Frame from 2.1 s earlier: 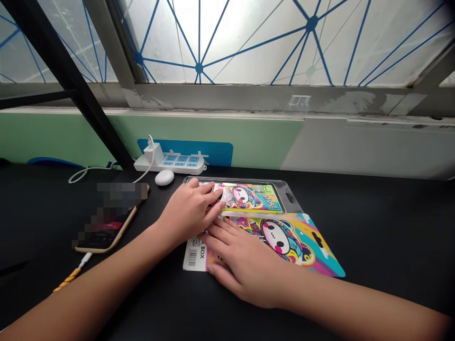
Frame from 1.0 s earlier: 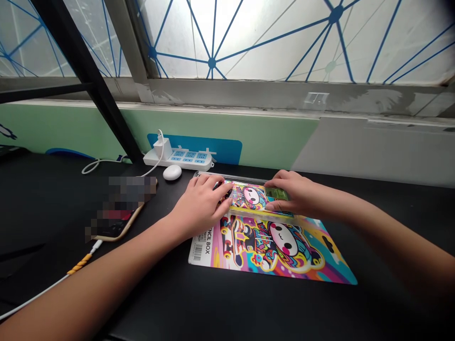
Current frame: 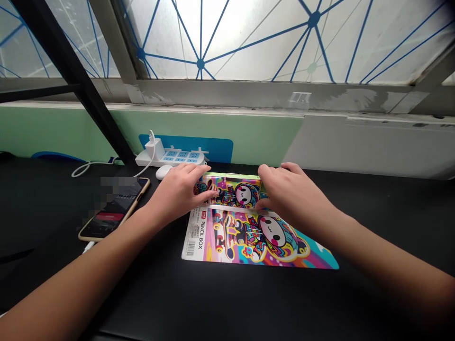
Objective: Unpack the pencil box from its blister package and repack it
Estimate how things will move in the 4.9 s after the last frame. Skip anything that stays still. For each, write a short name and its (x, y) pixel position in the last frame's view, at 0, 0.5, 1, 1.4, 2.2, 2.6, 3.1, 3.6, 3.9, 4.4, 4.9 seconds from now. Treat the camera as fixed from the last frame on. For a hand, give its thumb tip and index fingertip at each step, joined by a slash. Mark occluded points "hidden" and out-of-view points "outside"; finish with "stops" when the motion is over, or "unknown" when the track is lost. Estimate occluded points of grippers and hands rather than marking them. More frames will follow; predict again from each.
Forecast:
colorful green pencil box: (236, 191) (261, 226) (257, 247) (259, 249) (271, 261) (267, 248) (266, 247) (265, 247) (266, 243) (256, 242) (249, 240)
left hand: (213, 192)/(209, 170) (214, 227)/(222, 220) (202, 268)/(214, 237) (192, 263)/(207, 217) (201, 270)/(206, 220) (202, 243)/(208, 222) (209, 241)/(212, 222) (209, 275)/(211, 211) (206, 259)/(210, 208) (209, 266)/(207, 200) (209, 266)/(215, 218)
right hand: (258, 198)/(260, 189) (317, 250)/(305, 230) (306, 273)/(301, 251) (311, 273)/(298, 240) (342, 239)/(317, 233) (317, 273)/(308, 236) (314, 241)/(302, 224) (309, 234)/(298, 225) (308, 234)/(298, 225) (254, 224)/(253, 226) (277, 246)/(267, 246)

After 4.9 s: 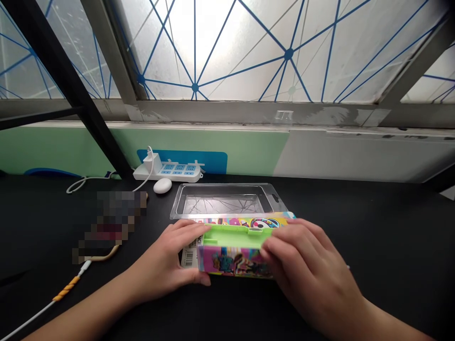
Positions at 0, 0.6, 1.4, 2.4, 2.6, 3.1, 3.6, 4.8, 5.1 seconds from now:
colorful green pencil box: (245, 250) (249, 252) (247, 248) (237, 208) (227, 192) (226, 199) (228, 197) (218, 195) (220, 208)
printed cardboard backing card: (243, 222) (243, 222) (243, 222) (243, 222) (243, 222) (243, 222) (243, 222) (285, 275) (314, 250)
left hand: (208, 279)/(212, 229) (196, 254)/(204, 235) (195, 245)/(200, 217) (204, 225)/(199, 187) (204, 205)/(196, 178) (198, 205)/(197, 191) (223, 215)/(219, 191) (207, 201)/(210, 192) (214, 201)/(210, 210)
right hand: (270, 254)/(260, 254) outside/(267, 258) (289, 286)/(267, 219) (268, 229)/(255, 191) (250, 210)/(240, 181) (249, 215)/(243, 201) (245, 291)/(227, 231) (254, 237)/(269, 242) (278, 214)/(298, 225)

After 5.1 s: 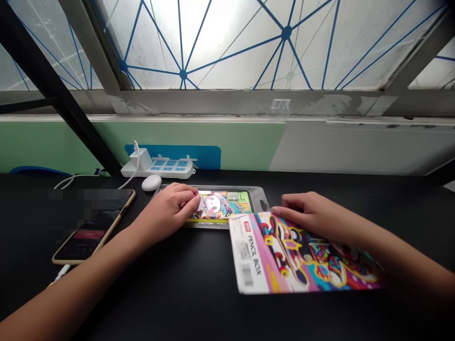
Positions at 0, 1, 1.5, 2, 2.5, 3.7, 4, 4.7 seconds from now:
colorful green pencil box: (210, 206) (214, 226) (214, 224) (215, 227) (226, 226) (213, 229) (185, 238) hidden
clear plastic blister tray: (213, 207) (221, 228) (223, 226) (220, 229) (221, 231) (195, 237) (159, 246) hidden
printed cardboard backing card: (307, 253) (321, 235) (324, 231) (304, 243) (324, 238) (306, 236) (271, 252) (258, 244)
left hand: (202, 199)/(200, 208) (208, 217)/(215, 215) (210, 226)/(216, 216) (212, 218)/(219, 193) (171, 175)/(184, 178) (170, 178)/(185, 182) (178, 183)/(196, 187) (178, 182)/(190, 183)
right hand: (271, 212)/(293, 223) (279, 208)/(297, 214) (282, 201)/(301, 209) (262, 205)/(272, 214) (285, 215)/(282, 200) (307, 202)/(325, 219) (279, 213)/(290, 227) (258, 208)/(264, 218)

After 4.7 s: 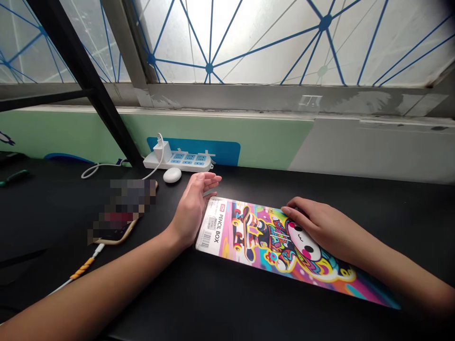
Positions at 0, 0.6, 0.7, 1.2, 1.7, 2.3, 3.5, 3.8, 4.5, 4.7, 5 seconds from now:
colorful green pencil box: hidden hidden hidden hidden (282, 220) (266, 223) (271, 224) (268, 214) hidden hidden hidden
clear plastic blister tray: hidden hidden hidden hidden (284, 218) (268, 226) (273, 223) (270, 214) hidden hidden hidden
printed cardboard backing card: (281, 242) (284, 246) (284, 245) (283, 247) (282, 238) (268, 246) (274, 201) (270, 205) (265, 215) (260, 215) (264, 214)
left hand: (206, 176)/(216, 177) (215, 202)/(229, 187) (216, 200)/(227, 188) (237, 205)/(237, 203) (245, 216)/(226, 213) (213, 227)/(245, 214) (239, 232)/(246, 191) (232, 217)/(228, 194) (242, 235)/(245, 225) (217, 201)/(213, 189) (208, 199)/(211, 184)
right hand: (283, 207)/(286, 218) (309, 210)/(318, 220) (307, 206)/(320, 219) (308, 209)/(332, 228) (352, 240)/(363, 246) (319, 259)/(300, 214) (314, 225)/(317, 201) (321, 227)/(327, 210) (308, 240)/(289, 217) (305, 244)/(287, 215) (302, 244)/(287, 214)

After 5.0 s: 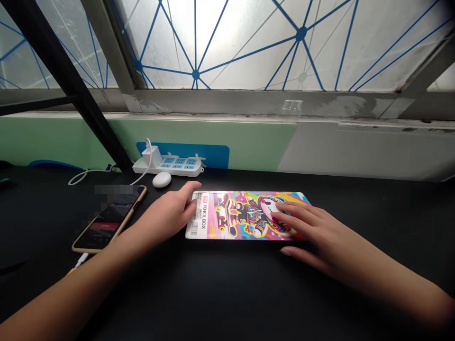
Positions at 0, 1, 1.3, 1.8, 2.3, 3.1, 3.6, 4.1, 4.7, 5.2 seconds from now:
colorful green pencil box: hidden hidden hidden (239, 212) (222, 208) (225, 210) (224, 208) (224, 203) (232, 204) (236, 204)
clear plastic blister tray: hidden hidden hidden (239, 213) (225, 210) (226, 212) (227, 209) (225, 204) (236, 205) (241, 206)
printed cardboard backing card: (250, 216) (271, 217) (271, 215) (330, 226) (328, 228) (326, 227) (352, 231) (336, 231) (241, 262) (243, 256)
left hand: (195, 202)/(200, 188) (213, 199)/(211, 185) (211, 197)/(208, 181) (203, 192)/(201, 180) (181, 188)/(187, 181) (226, 230)/(231, 202) (220, 226)/(226, 199) (220, 211)/(226, 196) (211, 204)/(217, 194) (213, 218)/(220, 196)
right hand: (286, 244)/(271, 215) (216, 238)/(209, 209) (212, 248)/(209, 208) (272, 239)/(259, 209) (274, 235)/(260, 211) (270, 239)/(255, 213) (298, 233)/(272, 216) (310, 243)/(274, 220) (185, 294)/(180, 253) (195, 285)/(184, 253)

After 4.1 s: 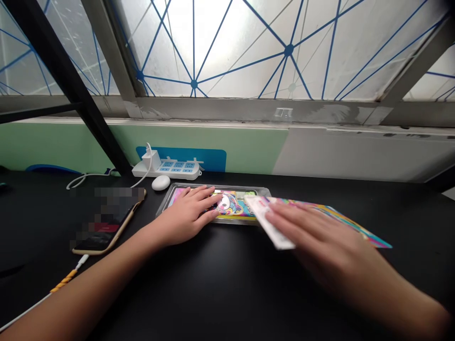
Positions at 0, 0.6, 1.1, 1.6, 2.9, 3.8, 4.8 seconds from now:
colorful green pencil box: (220, 204) (229, 204) (233, 204) (233, 204) (233, 204) (234, 204) (240, 279)
clear plastic blister tray: (222, 205) (232, 205) (236, 206) stops
printed cardboard backing card: (316, 223) (236, 256) (238, 251) (241, 249) (236, 251) stops
left hand: (217, 211)/(223, 197) (209, 205)/(214, 196) (211, 219)/(217, 197) (210, 220)/(221, 199) (211, 209)/(218, 198) (209, 206)/(212, 187) (179, 278)/(204, 275)
right hand: (299, 238)/(266, 216) (184, 291)/(179, 253) (193, 281)/(182, 253) (192, 273)/(186, 259) (218, 238)/(214, 240) (252, 217)/(254, 197) (315, 309)/(287, 301)

